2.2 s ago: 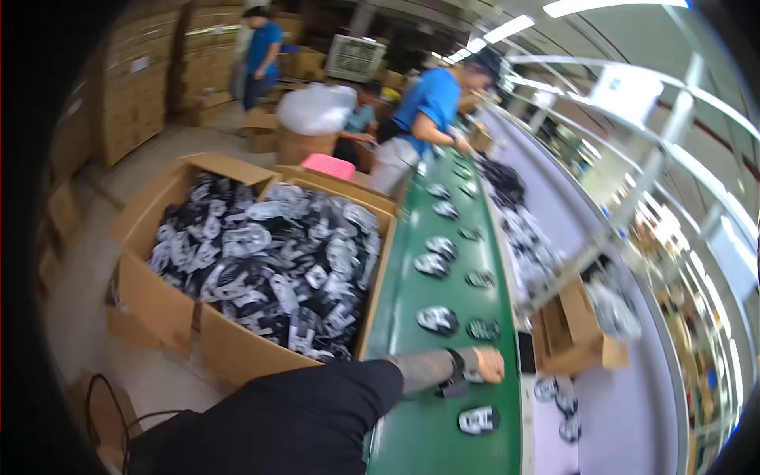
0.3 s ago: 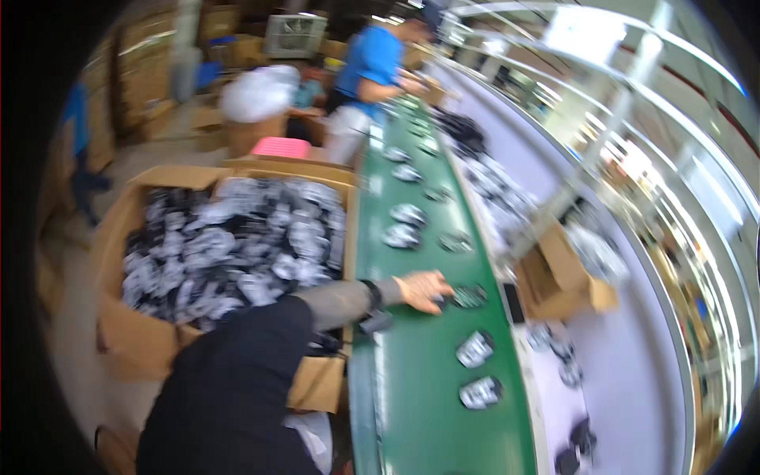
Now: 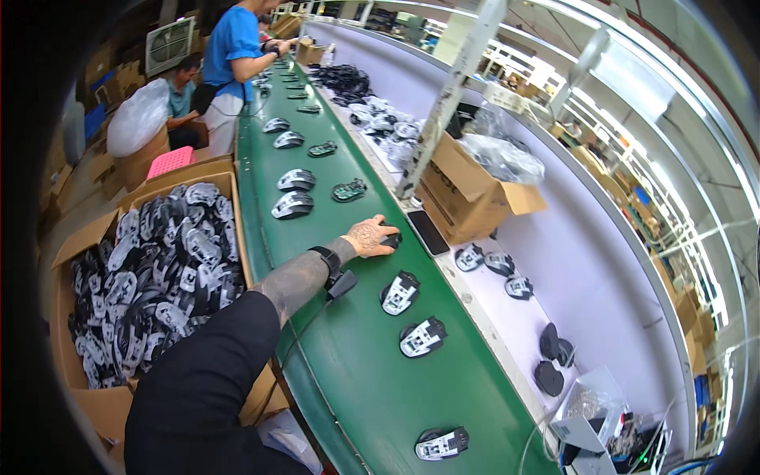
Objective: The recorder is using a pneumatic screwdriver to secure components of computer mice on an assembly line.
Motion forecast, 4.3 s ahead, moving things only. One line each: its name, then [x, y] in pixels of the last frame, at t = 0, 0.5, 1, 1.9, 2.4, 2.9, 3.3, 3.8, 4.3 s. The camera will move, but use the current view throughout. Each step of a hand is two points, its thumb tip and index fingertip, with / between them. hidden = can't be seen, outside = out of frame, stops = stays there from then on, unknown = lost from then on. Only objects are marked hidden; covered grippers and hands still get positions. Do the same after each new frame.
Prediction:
black and white computer mouse: [422, 337] [422, 337] [422, 337] [420, 348] [424, 363] [397, 474] outside [394, 471] outside
black and white computer mouse: [385, 240] [395, 239] [394, 251] [393, 292] stops
left hand: [390, 250]/[396, 230] [392, 250]/[403, 235] [416, 257]/[417, 234] [425, 372]/[443, 345] [442, 379]/[443, 358] [409, 467]/[429, 455] outside/[432, 467] [408, 460]/[425, 454] [407, 471]/[426, 461]

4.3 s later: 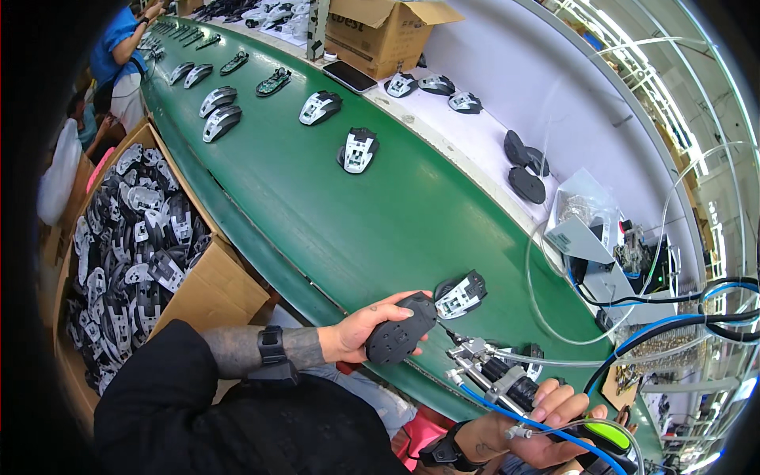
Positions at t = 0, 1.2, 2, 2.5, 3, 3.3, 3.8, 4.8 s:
black and white computer mouse: [400, 329] [402, 311] [384, 286] [402, 296] [411, 268] stops
black and white computer mouse: [357, 150] [357, 150] [357, 150] [357, 150] [357, 150] [371, 161] [375, 305] [378, 307]
pneumatic screwdriver with blue hose: [513, 387] [465, 399] [461, 387] [475, 395] [482, 402] [485, 406] [494, 377] [499, 381]
left hand: [408, 313]/[428, 299] [418, 295]/[434, 279] [395, 268]/[411, 252] [409, 272]/[426, 258] [423, 258]/[431, 229] [396, 181]/[388, 152] [389, 284]/[410, 275] [391, 294]/[407, 277]
right hand: [585, 459]/[603, 408] outside/[574, 427] outside/[570, 420] outside/[564, 422] unknown

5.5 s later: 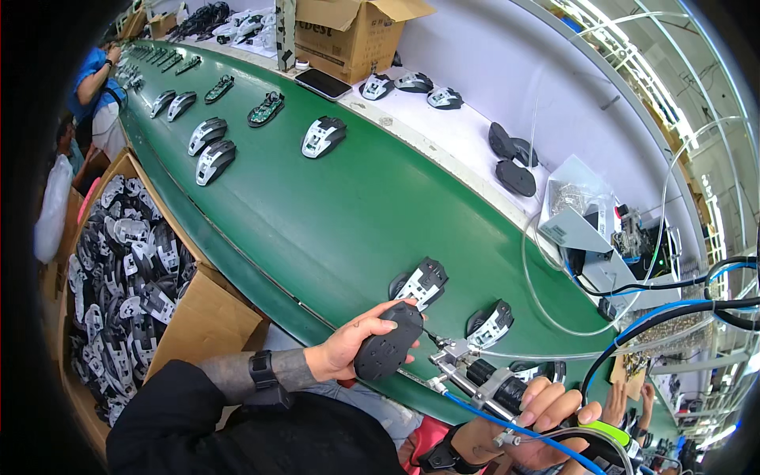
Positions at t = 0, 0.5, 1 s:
black and white computer mouse: [388, 341] [370, 295] [356, 296]
pneumatic screwdriver with blue hose: [499, 385] [485, 410] [452, 402]
left hand: [393, 326]/[414, 304] [370, 271]/[386, 253] [372, 275]/[394, 256]
right hand: [581, 458]/[591, 412] outside/[595, 434] outside/[571, 432]

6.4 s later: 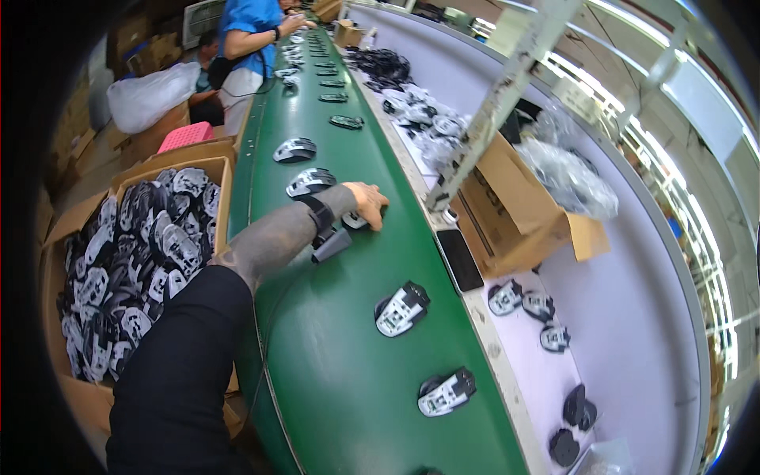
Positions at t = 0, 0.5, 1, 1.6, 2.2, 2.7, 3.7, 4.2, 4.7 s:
black and white computer mouse: [446, 392] [446, 392] [458, 395] outside outside outside outside outside outside
black and white computer mouse: [362, 216] [368, 211] [357, 240] stops
left hand: [374, 228]/[384, 204] [399, 218]/[385, 202] [465, 425]/[479, 401] outside outside outside outside outside outside

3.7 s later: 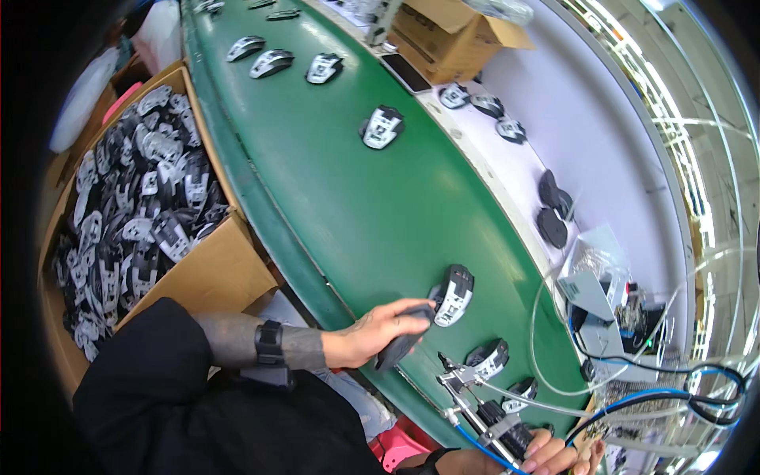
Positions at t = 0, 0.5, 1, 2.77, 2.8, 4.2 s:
black and white computer mouse: [405, 336] [406, 314] [418, 314] [436, 281] [431, 273] [431, 273]
black and white computer mouse: [381, 127] [381, 127] [381, 127] [381, 127] [381, 127] [398, 352]
pneumatic screwdriver with blue hose: [503, 427] [473, 430] [482, 431] [489, 416] [485, 418] [497, 412]
left hand: [424, 323]/[434, 306] [418, 292]/[436, 279] [426, 293]/[441, 275] [451, 262]/[460, 246] [450, 248]/[460, 229] [412, 332]/[433, 325]
right hand: outside/[582, 467] outside/[571, 474] outside/[573, 469] [539, 468]/[562, 435] [536, 462]/[560, 432] outside/[582, 456]

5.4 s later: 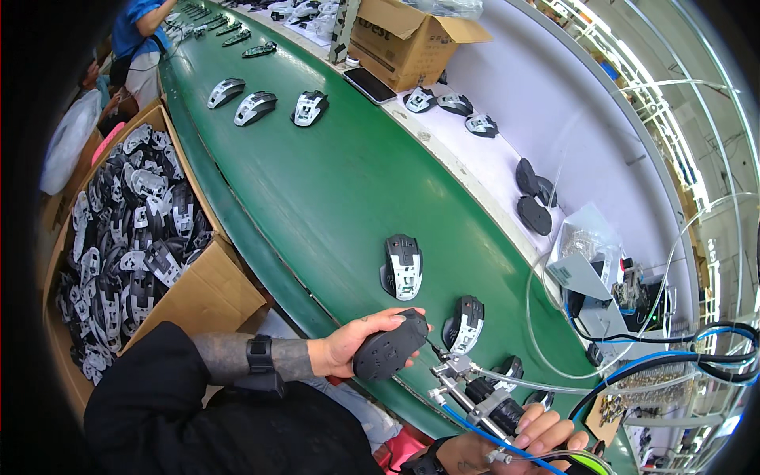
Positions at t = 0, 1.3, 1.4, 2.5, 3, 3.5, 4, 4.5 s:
black and white computer mouse: [391, 346] [393, 304] [395, 306] [393, 210] [377, 207] stops
black and white computer mouse: [310, 108] [310, 108] [310, 108] [310, 108] [322, 122] [362, 332] [367, 353] [372, 326]
pneumatic screwdriver with blue hose: [493, 404] [461, 413] [461, 413] [463, 407] [483, 400] [501, 393] [489, 399] [498, 418]
left hand: [400, 318]/[423, 312] [403, 286]/[422, 264] [405, 285]/[421, 265] [419, 226]/[414, 197] [344, 134]/[335, 117] [398, 303]/[419, 300] [409, 332]/[426, 324] [395, 302]/[409, 294]
right hand: [565, 474]/[585, 436] outside/[565, 449] outside/[567, 446] [542, 474]/[562, 429] [533, 432]/[562, 394] [586, 462]/[575, 435] outside/[593, 430] outside/[593, 451]

